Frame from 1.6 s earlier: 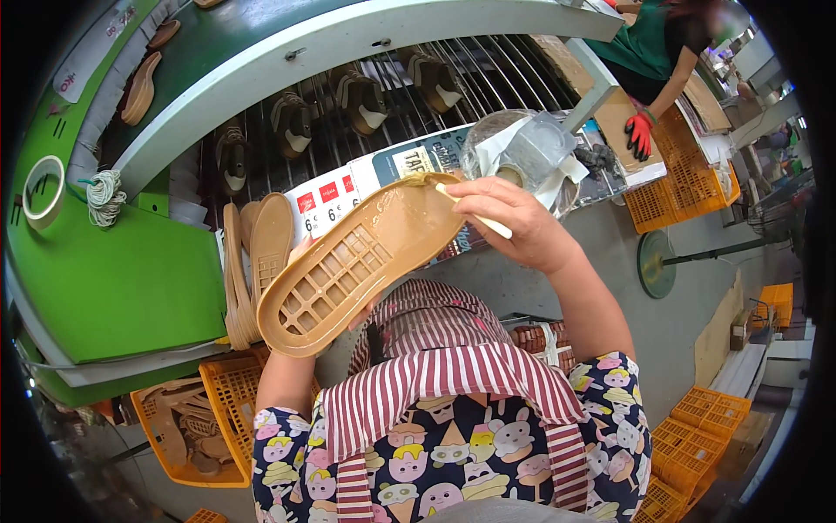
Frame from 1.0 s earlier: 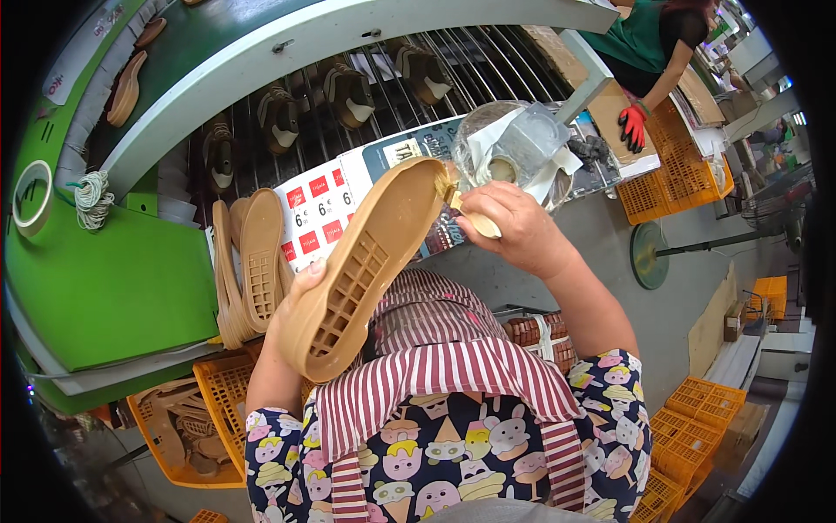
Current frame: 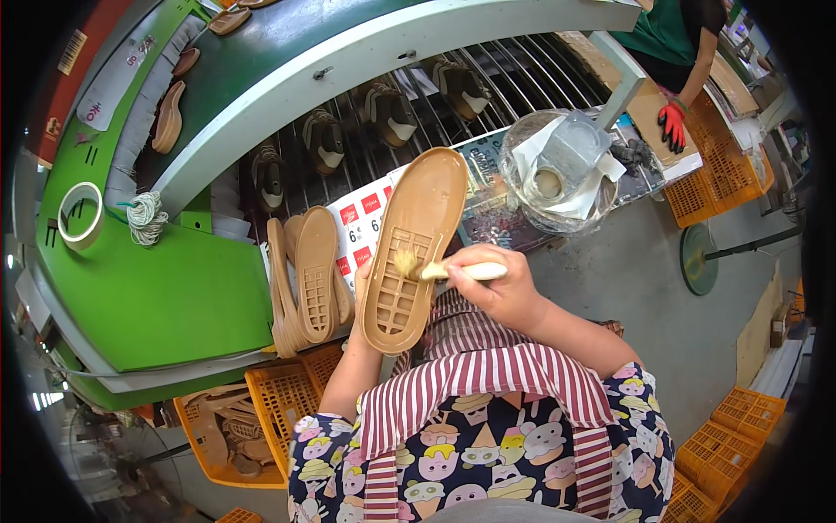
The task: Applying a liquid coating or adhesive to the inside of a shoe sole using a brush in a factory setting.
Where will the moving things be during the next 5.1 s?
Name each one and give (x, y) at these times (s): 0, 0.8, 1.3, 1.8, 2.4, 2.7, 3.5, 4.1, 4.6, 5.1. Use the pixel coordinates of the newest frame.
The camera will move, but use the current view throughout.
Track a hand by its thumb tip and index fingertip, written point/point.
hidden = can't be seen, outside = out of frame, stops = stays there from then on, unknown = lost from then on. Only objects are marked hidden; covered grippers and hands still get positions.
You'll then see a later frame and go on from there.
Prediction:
white-handled glue brush: (451, 269) (476, 248) (512, 236) (484, 247) (484, 251) (565, 190) (575, 195) (582, 208) (513, 217) (427, 290)
tan rubber shoe sole: (413, 246) (391, 244) (192, 101) (216, 76) stops
tan rubber shoe sole: (280, 285) (280, 285) (280, 285) (280, 285) (254, 272) (389, 238) (378, 247) (369, 249) (396, 269) (407, 266)
left hand: (372, 253)/(416, 243) (353, 259)/(388, 246) (153, 134)/(192, 87) (258, 239)/(250, 231) (254, 283)/(246, 282) (366, 244)/(366, 231) (354, 255)/(387, 237) (436, 264)/(398, 203) (460, 259)/(458, 216) (473, 272)/(455, 215)
right hand: (456, 267)/(455, 260) (487, 253)/(482, 249) (525, 237)/(517, 235) (495, 244)/(489, 242) (492, 247)/(486, 246) (568, 190)/(566, 187) (572, 189)/(572, 191) (588, 204)/(584, 203) (517, 227)/(518, 215) (436, 303)/(437, 287)

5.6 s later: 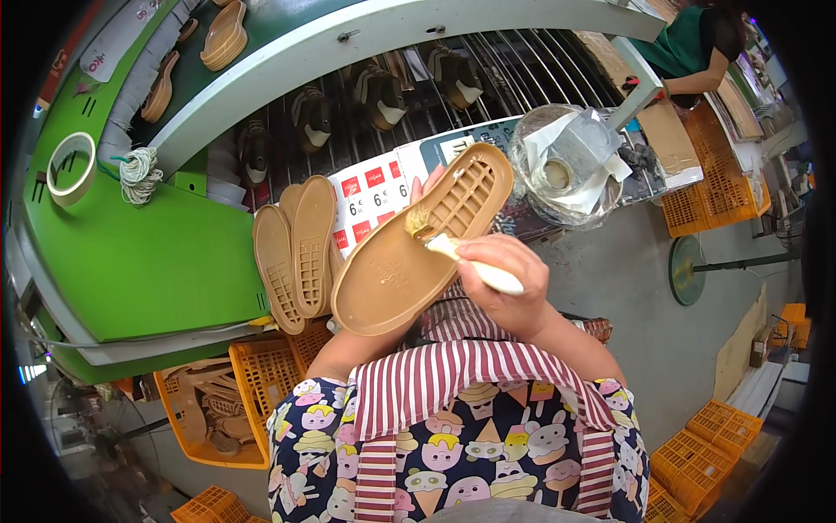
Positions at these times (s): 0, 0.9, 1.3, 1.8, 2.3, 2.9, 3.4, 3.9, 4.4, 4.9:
white-handled glue brush: (460, 252) (396, 300) (416, 256) (581, 161) (578, 179) (584, 162) (512, 193) (470, 264) (498, 237) (560, 166)
tan rubber shoe sole: (418, 242) (431, 233) (434, 246) (428, 207) (431, 202) (467, 206) (470, 203) (449, 191) (466, 228) (462, 227)
left hand: (494, 249)/(491, 190) (495, 236)/(488, 190) (511, 293)/(526, 254) (451, 257)/(453, 219) (397, 214)/(434, 206) (407, 212)/(453, 211) (414, 208)/(459, 201) (408, 190)/(450, 183) (412, 216)/(447, 215) (404, 220)/(441, 215)
right hand: (460, 263)/(467, 250) (400, 317)/(395, 301) (430, 258)/(420, 249) (586, 159)/(581, 157) (573, 174)/(577, 177) (604, 159)/(591, 155) (517, 197)/(515, 191) (472, 270)/(471, 256) (512, 229)/(498, 225) (555, 178)/(553, 161)

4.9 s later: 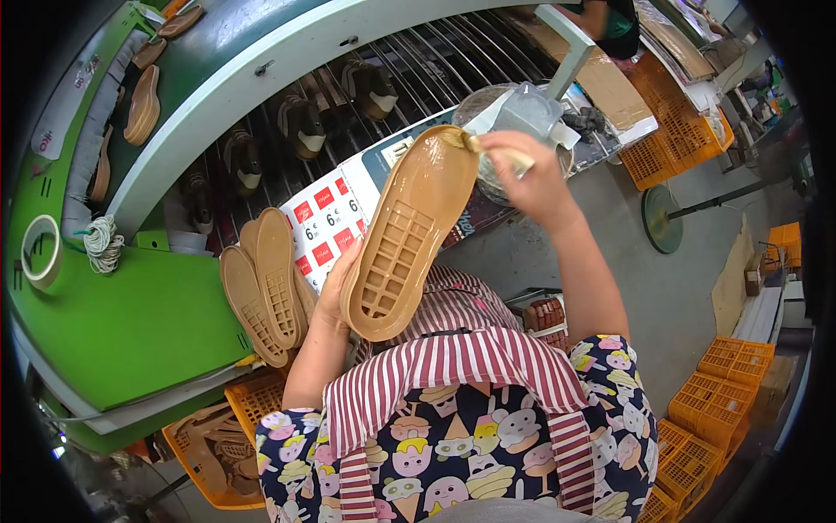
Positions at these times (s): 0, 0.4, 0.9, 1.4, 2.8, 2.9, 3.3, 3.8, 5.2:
white-handled glue brush: (494, 149) (442, 246) (429, 259) (425, 276) (437, 227) (441, 233) (443, 256) (454, 203) (451, 207)
tan rubber shoe sole: (409, 231) (376, 202) (348, 192) (337, 193) (324, 309) (328, 307) (327, 301) (334, 254) (355, 282)
left hand: (350, 238)/(386, 224) (340, 218)/(372, 203) (336, 231)/(352, 202) (327, 236)/(346, 203) (371, 279)/(343, 237) (380, 278)/(348, 237) (363, 272)/(340, 219) (281, 249)/(339, 234) (293, 266)/(342, 262)
right hand: (491, 162)/(486, 146) (453, 253)/(445, 238) (433, 269)/(430, 253) (429, 279)/(428, 269) (434, 226)/(438, 222) (435, 233)/(438, 232) (451, 244)/(442, 245) (473, 203)/(463, 194) (464, 228)/(443, 212)

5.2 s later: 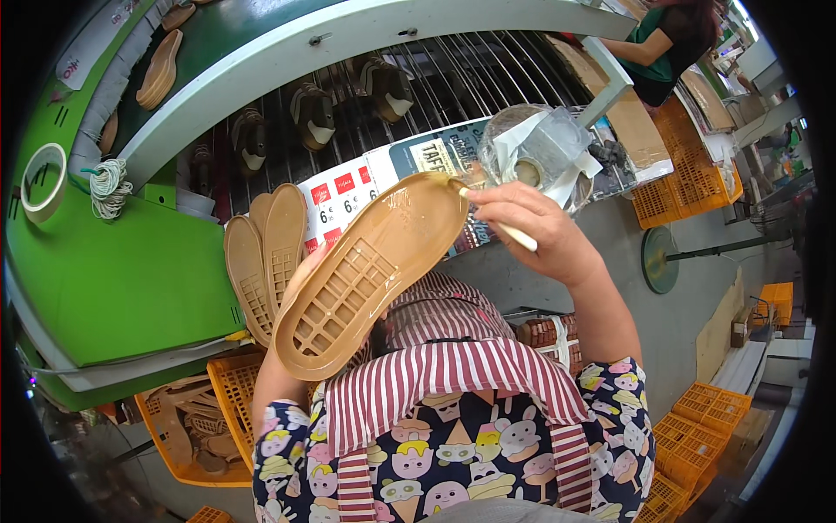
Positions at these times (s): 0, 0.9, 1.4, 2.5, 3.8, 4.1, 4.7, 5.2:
white-handled glue brush: (486, 212) (478, 218) (503, 200) (616, 189) (604, 148) (625, 165) (614, 178) (547, 183)
tan rubber shoe sole: (368, 272) (383, 274) (379, 264) (355, 221) (207, 128) (194, 29) (200, 37) (200, 37)
tan rubber shoe sole: (285, 245) (285, 245) (285, 245) (285, 245) (285, 245) (285, 245) (285, 245) (274, 262)
left hand: (307, 246)/(358, 250) (345, 263)/(365, 266) (335, 248)/(362, 245) (323, 224)/(376, 207) (161, 138)/(215, 94) (169, 31)/(200, 10) (262, 238)/(246, 225) (290, 275)/(268, 276)
right hand: (494, 234)/(479, 215) (471, 227)/(483, 213) (503, 195)/(498, 193) (612, 167)/(607, 168) (608, 154)/(605, 145) (626, 174)/(622, 165) (619, 166)/(616, 158) (556, 169)/(544, 165)

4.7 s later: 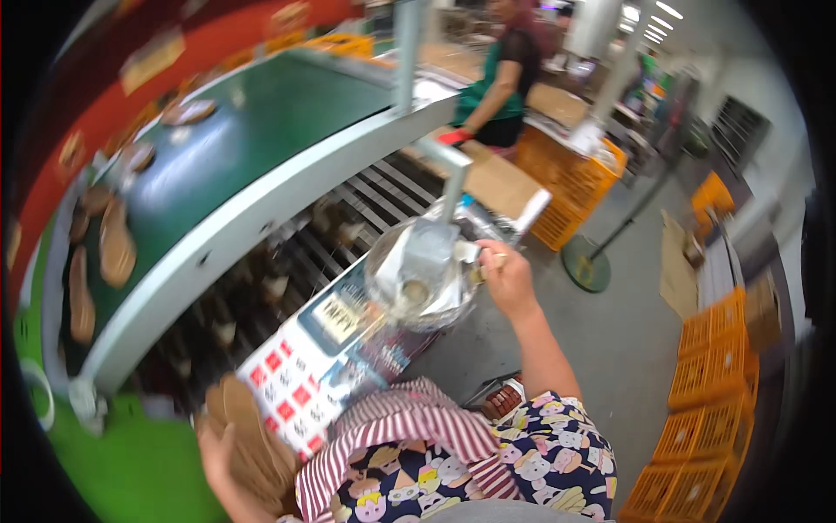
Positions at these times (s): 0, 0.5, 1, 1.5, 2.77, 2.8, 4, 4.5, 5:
white-handled glue brush: (489, 264) (436, 299) (447, 283) (440, 289) (381, 336) (379, 335) (326, 445) (323, 442) (340, 400)
tan rubber shoe sole: (255, 431) (254, 436) (250, 425) (264, 406) (300, 419) (301, 417) (316, 400) (322, 398) (333, 393)
left hand: (231, 420)/(212, 411) (267, 444)/(249, 449) (240, 452)/(247, 434) (236, 430)/(257, 396) (352, 388)/(315, 357) (352, 387)/(319, 356) (351, 370)/(332, 343) (370, 373)/(348, 346) (399, 404)/(391, 377)
right hand: (487, 253)/(484, 246) (437, 286)/(427, 284) (453, 277)/(450, 276) (433, 289)/(437, 287) (395, 337)/(390, 331) (391, 339)/(387, 332) (332, 453)/(327, 444) (333, 449)/(321, 440) (345, 397)/(341, 393)

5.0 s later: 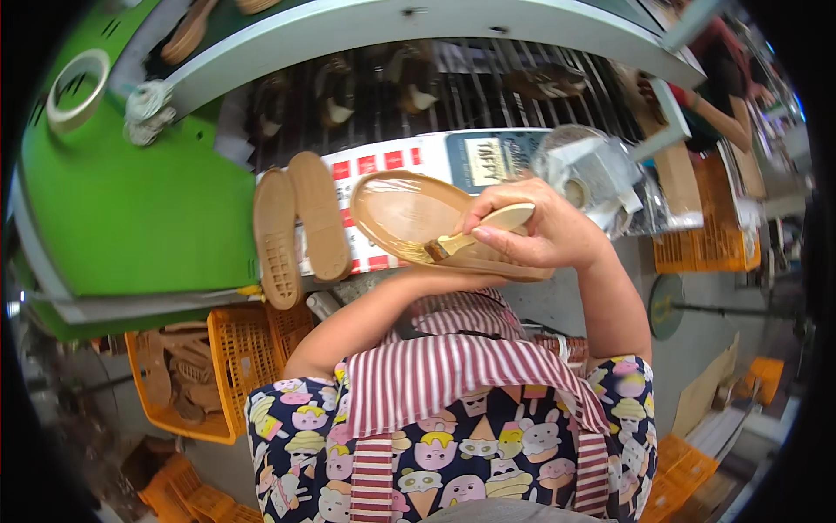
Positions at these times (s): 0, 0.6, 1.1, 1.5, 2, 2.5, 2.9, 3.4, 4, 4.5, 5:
white-handled glue brush: (470, 234) (594, 205) (604, 212) (576, 179) (511, 201) (477, 271) (491, 264) (563, 175) (556, 203) (516, 243) (506, 259)
tan rubber shoe sole: (441, 225) (422, 193) (434, 196) (464, 209) (466, 207) (449, 197) (466, 228) (462, 236) (445, 205) (445, 190) (440, 176)
left hand: (498, 282)/(504, 249) (387, 190)/(434, 193) (391, 189)/(444, 190) (416, 195)/(470, 202) (416, 195)/(465, 202) (411, 180)/(459, 182) (433, 196)/(467, 204) (425, 212)/(458, 217) (409, 193)/(445, 199) (412, 189)/(445, 195) (407, 183)/(442, 185)
right hand: (481, 235)/(477, 228) (595, 199)/(595, 202) (605, 204)/(603, 208) (597, 182)/(585, 176) (514, 208)/(517, 199) (480, 279)/(479, 266) (497, 271)/(485, 263) (568, 175)/(562, 171) (564, 207)/(559, 196) (512, 249)/(519, 238) (500, 270)/(511, 254)

